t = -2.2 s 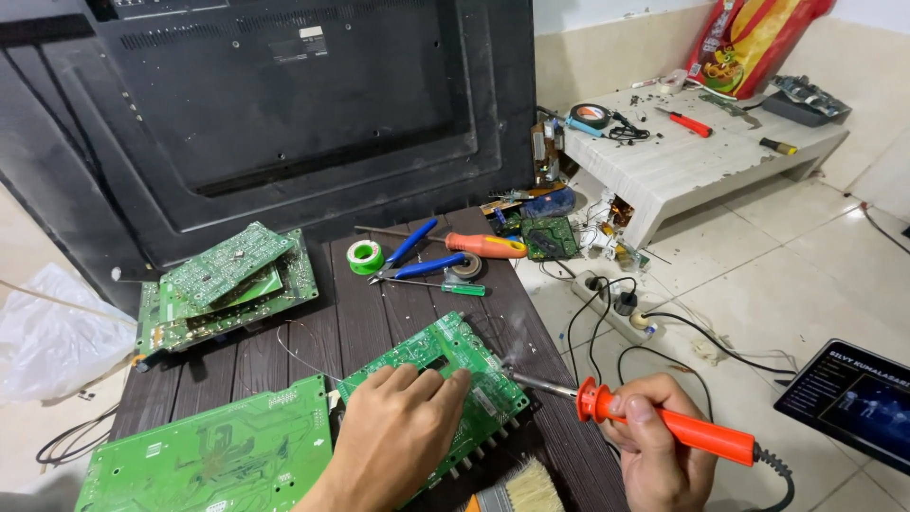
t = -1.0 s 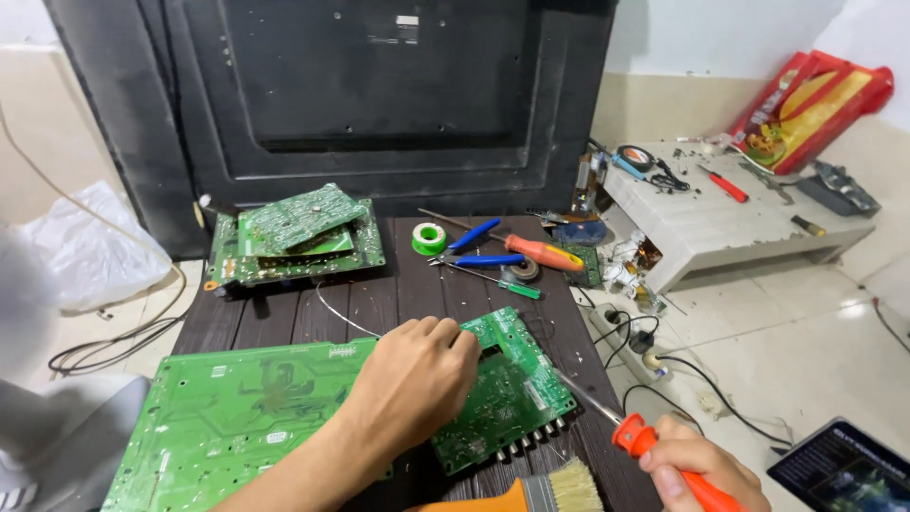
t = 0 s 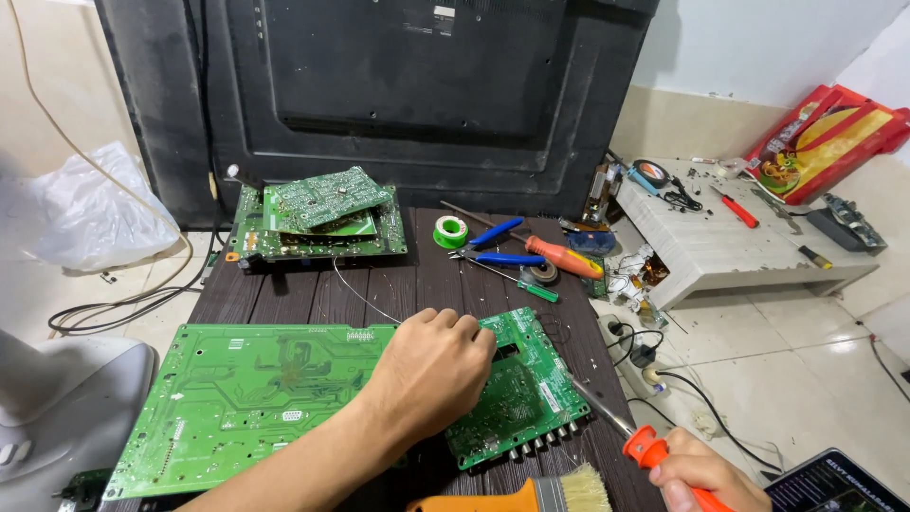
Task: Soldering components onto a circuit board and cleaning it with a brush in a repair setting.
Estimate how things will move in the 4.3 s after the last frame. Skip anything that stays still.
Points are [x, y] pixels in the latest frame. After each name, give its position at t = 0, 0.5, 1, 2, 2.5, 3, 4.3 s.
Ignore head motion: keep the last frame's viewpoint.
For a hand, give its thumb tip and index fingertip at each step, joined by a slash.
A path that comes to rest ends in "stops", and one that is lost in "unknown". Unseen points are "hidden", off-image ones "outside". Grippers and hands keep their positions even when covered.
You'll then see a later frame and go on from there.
orange-handled soldering iron: [657, 457] [660, 458] [654, 460] [674, 439] [683, 449] [687, 446] [691, 454]
left hand: [471, 351]/[465, 360] [470, 352]/[463, 365] [466, 353]/[460, 370] [466, 364]/[464, 378] stops
right hand: [669, 473]/[654, 479] [673, 485]/[658, 488] [664, 484]/[649, 494] [680, 478]/[660, 449] [694, 487]/[670, 464] [716, 503]/[674, 478] [700, 480]/[717, 471]

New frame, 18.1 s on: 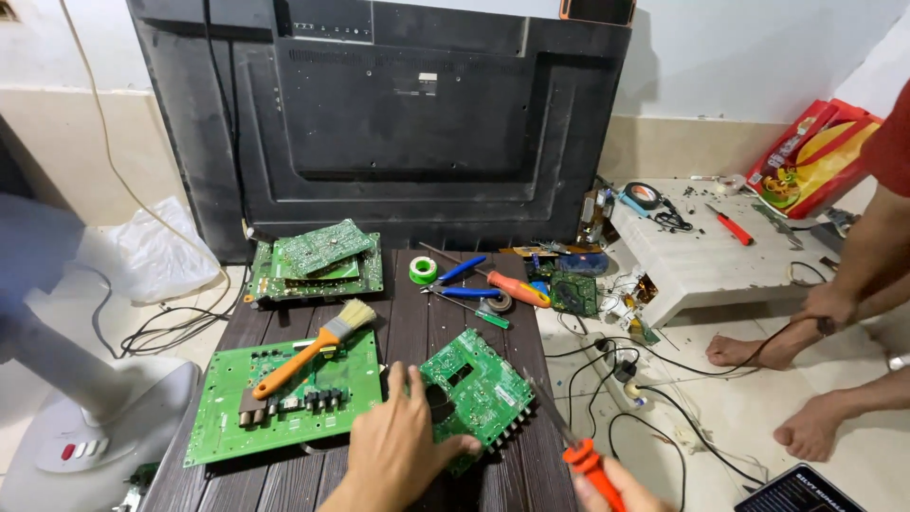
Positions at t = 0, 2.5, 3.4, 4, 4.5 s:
orange-handled soldering iron: [587, 466] hidden [515, 439] [545, 434] [550, 428]
left hand: [489, 446]/[407, 364] [443, 444]/[431, 445] [465, 461]/[463, 460] [462, 488]/[460, 479] [468, 496]/[464, 486]

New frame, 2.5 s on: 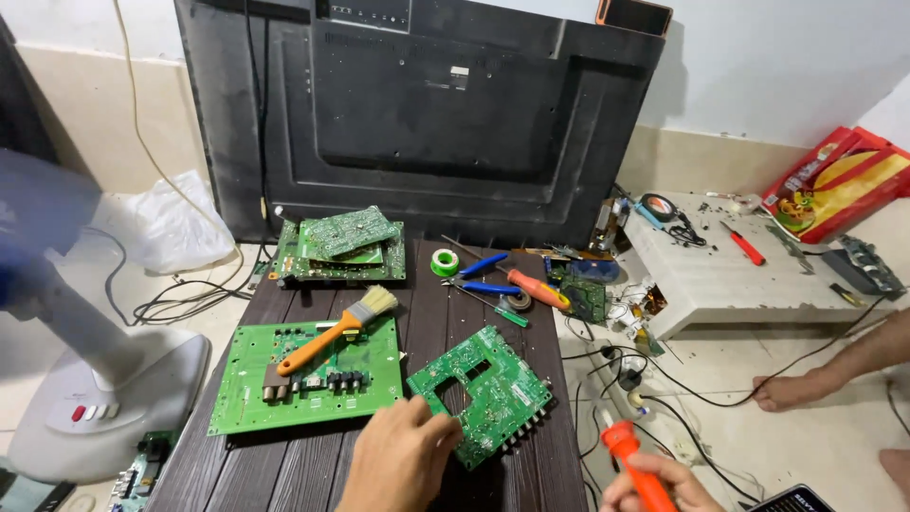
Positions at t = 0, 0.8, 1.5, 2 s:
orange-handled soldering iron: hidden [543, 434] [571, 432] [576, 427]
left hand: [462, 435]/[449, 436] [489, 453]/[487, 451] [480, 479]/[480, 470] [484, 488]/[481, 478]

